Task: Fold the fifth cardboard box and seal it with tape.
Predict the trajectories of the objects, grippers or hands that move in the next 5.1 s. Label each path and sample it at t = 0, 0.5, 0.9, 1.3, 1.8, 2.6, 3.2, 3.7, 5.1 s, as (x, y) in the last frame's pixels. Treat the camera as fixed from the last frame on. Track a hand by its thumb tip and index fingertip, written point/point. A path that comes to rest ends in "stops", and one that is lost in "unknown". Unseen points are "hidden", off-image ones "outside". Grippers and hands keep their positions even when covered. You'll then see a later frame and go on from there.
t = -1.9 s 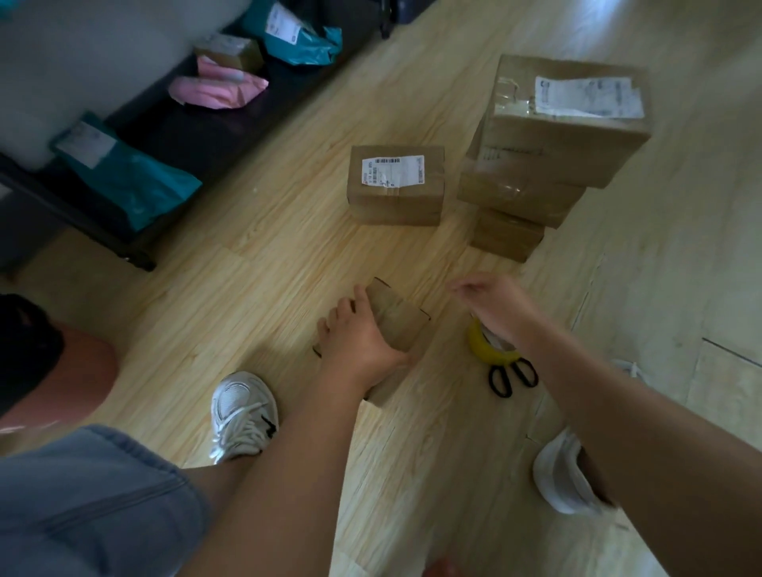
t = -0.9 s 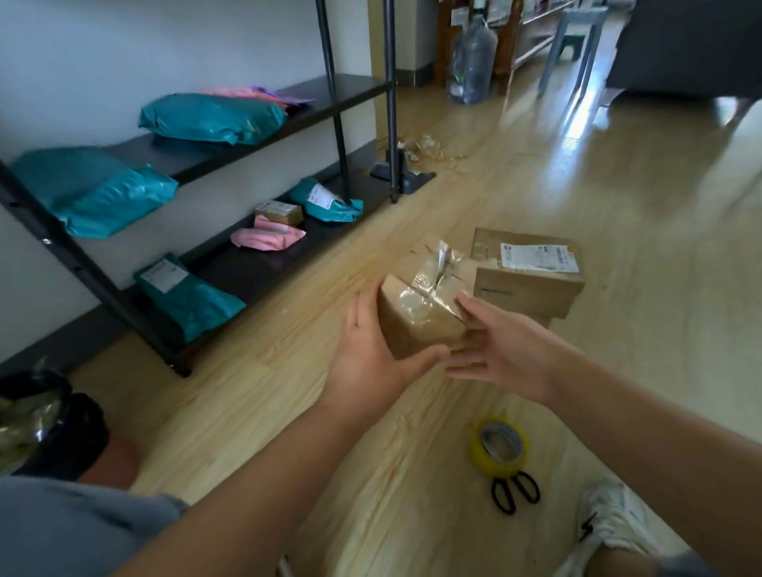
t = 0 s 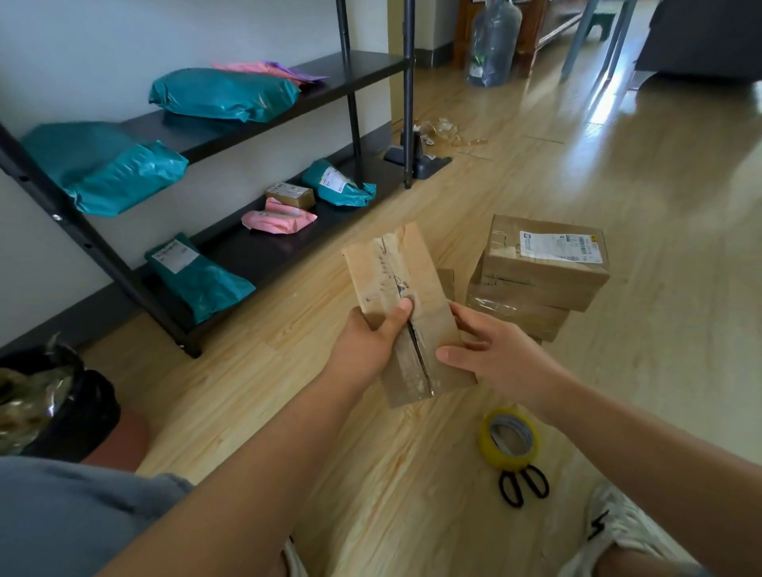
small cardboard box: (407, 312) (407, 396) (406, 410) (408, 410) (409, 406) (402, 406) stops
yellow tape roll: (510, 438) (510, 438) (510, 438) (504, 435) (504, 422) (454, 405) (450, 431) (457, 424) (451, 418)
left hand: (414, 289)/(396, 305) (402, 382)/(388, 398) (395, 402)/(394, 412) (388, 390)/(380, 391) (402, 385)/(399, 368) (431, 393)/(431, 379) (421, 392)/(424, 411) (399, 373)/(399, 383) (360, 407)/(359, 417)
right hand: (438, 354)/(438, 301) (422, 422)/(421, 398) (418, 427)/(422, 404) (504, 455)/(500, 431) (511, 439)/(502, 422) (470, 432)/(454, 415) (463, 440)/(449, 431) (439, 405)/(468, 425) (425, 396)/(450, 390)

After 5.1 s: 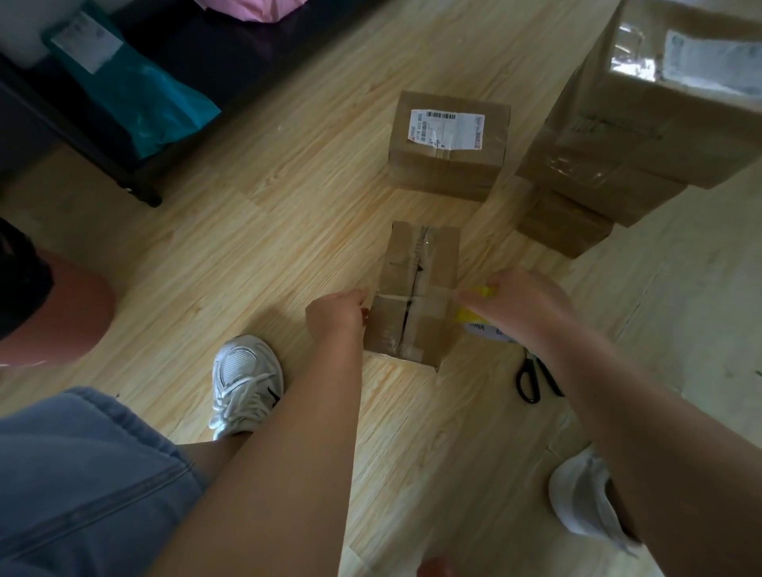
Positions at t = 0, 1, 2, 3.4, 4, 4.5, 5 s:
small cardboard box: (413, 294) (424, 294) (412, 290) (425, 295) (429, 294) (426, 294) (419, 297)
yellow tape roll: (482, 314) (485, 316) (520, 314) stops
black-handled scissors: (533, 369) (533, 369) (533, 369) (521, 379) (494, 360) (493, 356) (488, 357)
left hand: (366, 290)/(364, 302) (407, 282)/(400, 304) (408, 294)/(365, 280) (437, 317)/(411, 270) (447, 319)/(417, 271) (443, 318)/(414, 270) (435, 321)/(405, 275)
right hand: (455, 288)/(484, 278) (465, 304)/(478, 315) (502, 290)/(506, 284) (496, 397)/(502, 412) (487, 340)/(478, 392) (485, 340)/(488, 382) (481, 340)/(482, 387)

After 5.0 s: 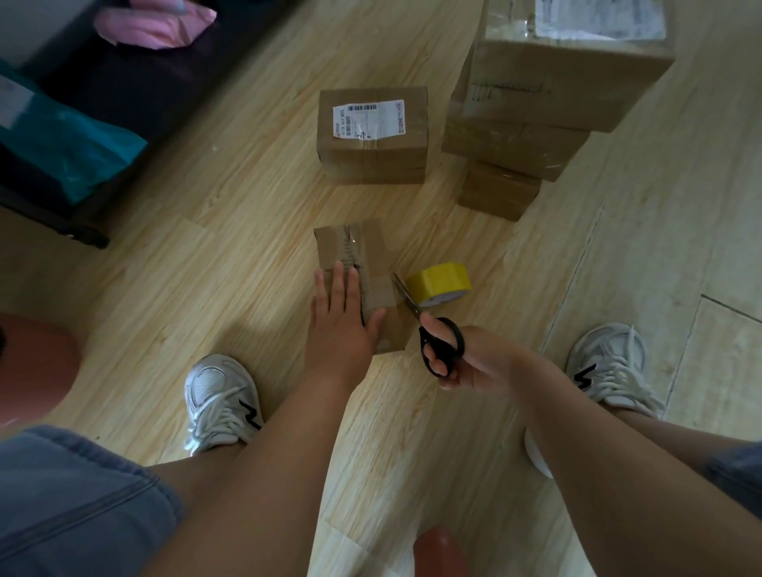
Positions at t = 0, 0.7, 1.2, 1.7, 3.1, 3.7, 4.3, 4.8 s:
yellow tape roll: (438, 284) (438, 284) (438, 284) (460, 266) (432, 274) (461, 322) (410, 328) (376, 273)
black-handled scissors: (429, 328) (508, 308) (490, 329) stops
left hand: (380, 305)/(346, 267) (381, 277)/(342, 255) (388, 288)/(348, 250) (390, 287)/(347, 250) (386, 215)/(391, 217) (369, 219)/(376, 225) (294, 259)/(304, 260) (256, 258)/(263, 256)
right hand: (420, 314)/(430, 358) (503, 316)/(515, 336) (501, 296)/(512, 262) (474, 292)/(475, 270) (399, 277)/(407, 214) (404, 268)/(444, 294) (381, 291)/(433, 305) (345, 240)/(400, 259)

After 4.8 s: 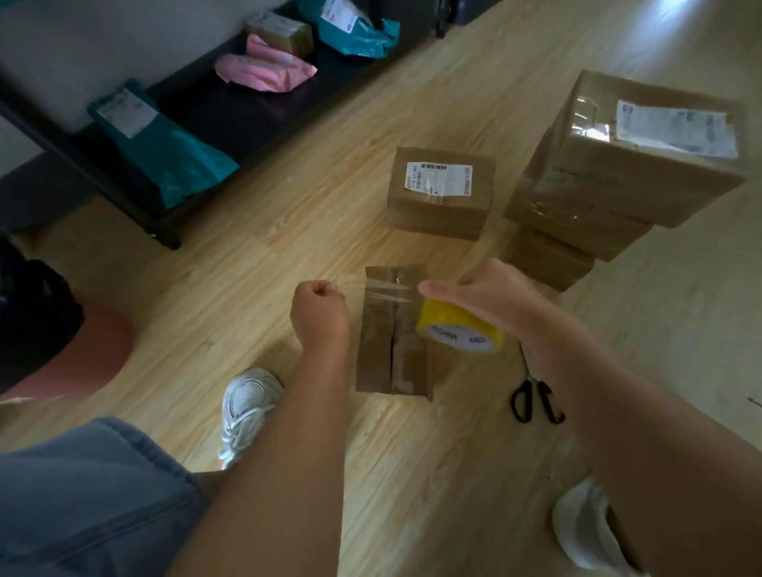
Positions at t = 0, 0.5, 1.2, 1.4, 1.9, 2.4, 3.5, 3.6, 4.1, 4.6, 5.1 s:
small cardboard box: (395, 331) (395, 331) (395, 331) (404, 335) (412, 332) (425, 333) (415, 338) (418, 339) (425, 337) (431, 333) (434, 330)
yellow tape roll: (460, 326) (469, 304) (463, 310) (455, 307) (452, 311) (476, 317) stops
black-handled scissors: (532, 388) (532, 388) (532, 388) (532, 388) (532, 388) (534, 382) (515, 369) (506, 378) (491, 366) (485, 356) (484, 350)
left hand: (326, 287)/(332, 286) (322, 303)/(332, 302) (365, 320)/(367, 316) (348, 301)/(353, 301) (408, 306)/(365, 283) (418, 311)/(405, 283) (402, 311)/(360, 294) (403, 311)/(362, 294) (409, 313)/(364, 292) (410, 312)/(373, 271) (468, 306)/(452, 308)
right hand: (420, 287)/(466, 313) (438, 280)/(468, 277) (443, 304)/(466, 310) (435, 299)/(460, 307) (442, 312)/(449, 302) (533, 388)/(548, 399) (494, 390)/(491, 392) (489, 397)/(493, 410) (468, 357)/(472, 404) (459, 354)/(472, 393) (449, 354)/(463, 394)

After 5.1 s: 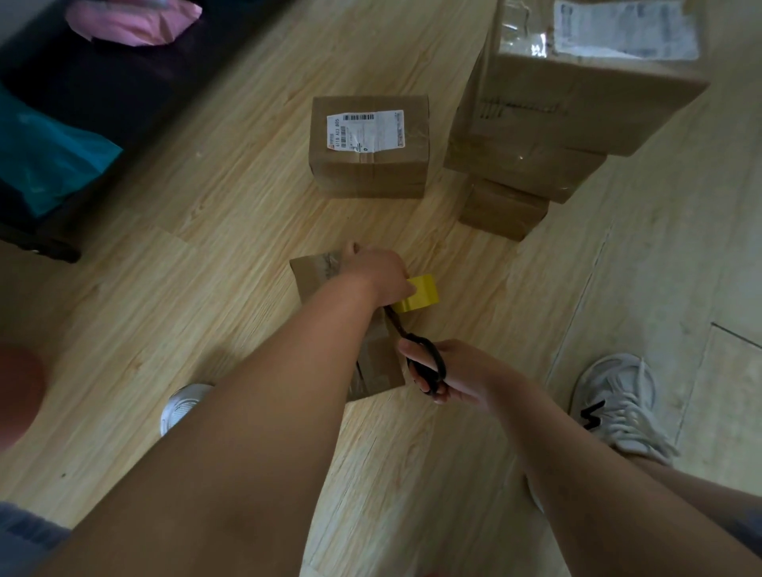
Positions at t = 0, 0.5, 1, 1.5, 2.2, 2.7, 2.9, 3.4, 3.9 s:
small cardboard box: (363, 331) (363, 331) (363, 331) (363, 331) (349, 334) (348, 327) (341, 328) (376, 324) (378, 333)
yellow tape roll: (416, 293) (413, 270) (412, 261) (438, 277) (508, 336) stops
black-handled scissors: (414, 350) (417, 342) (472, 356) (480, 389) stops
left hand: (413, 279)/(399, 282) (407, 263)/(407, 265) (406, 252)/(406, 247) (434, 285)/(443, 266) (321, 320)/(311, 316) (323, 309)/(337, 310) (321, 311)/(334, 310) (365, 322)/(339, 319) (359, 313)/(339, 291)
right hand: (392, 344)/(416, 381) (396, 341)/(425, 377) (468, 372)/(483, 374) (462, 309)/(472, 255) (522, 368)/(524, 365) (380, 297)/(376, 288) (376, 302)/(371, 297) (441, 309)/(434, 300) (409, 306)/(410, 306)

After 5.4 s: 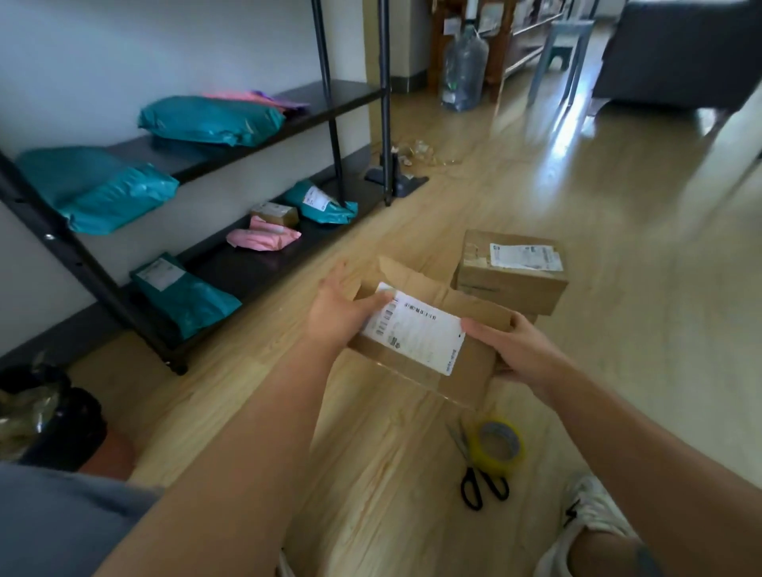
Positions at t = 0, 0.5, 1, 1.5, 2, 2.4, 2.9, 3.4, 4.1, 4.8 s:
small cardboard box: (426, 333) (419, 311) (417, 324) (417, 341) (426, 316) (400, 312) (415, 320) (418, 304) (425, 316) (431, 312)
left hand: (396, 294)/(349, 258) (421, 324)/(400, 315) (406, 325)/(405, 321) (374, 272)/(376, 290) (377, 316)/(393, 327) (376, 313)/(389, 322) (393, 335)/(391, 315) (386, 355)/(375, 322) (396, 334)/(391, 312) (420, 370)/(403, 336)
right hand: (458, 325)/(479, 317) (444, 325)/(470, 340) (433, 343)/(457, 308) (433, 361)/(448, 325) (454, 339)/(448, 321) (437, 324)/(441, 308) (433, 351)/(424, 322) (440, 317)/(432, 322) (456, 372)/(443, 343) (468, 393)/(459, 342)

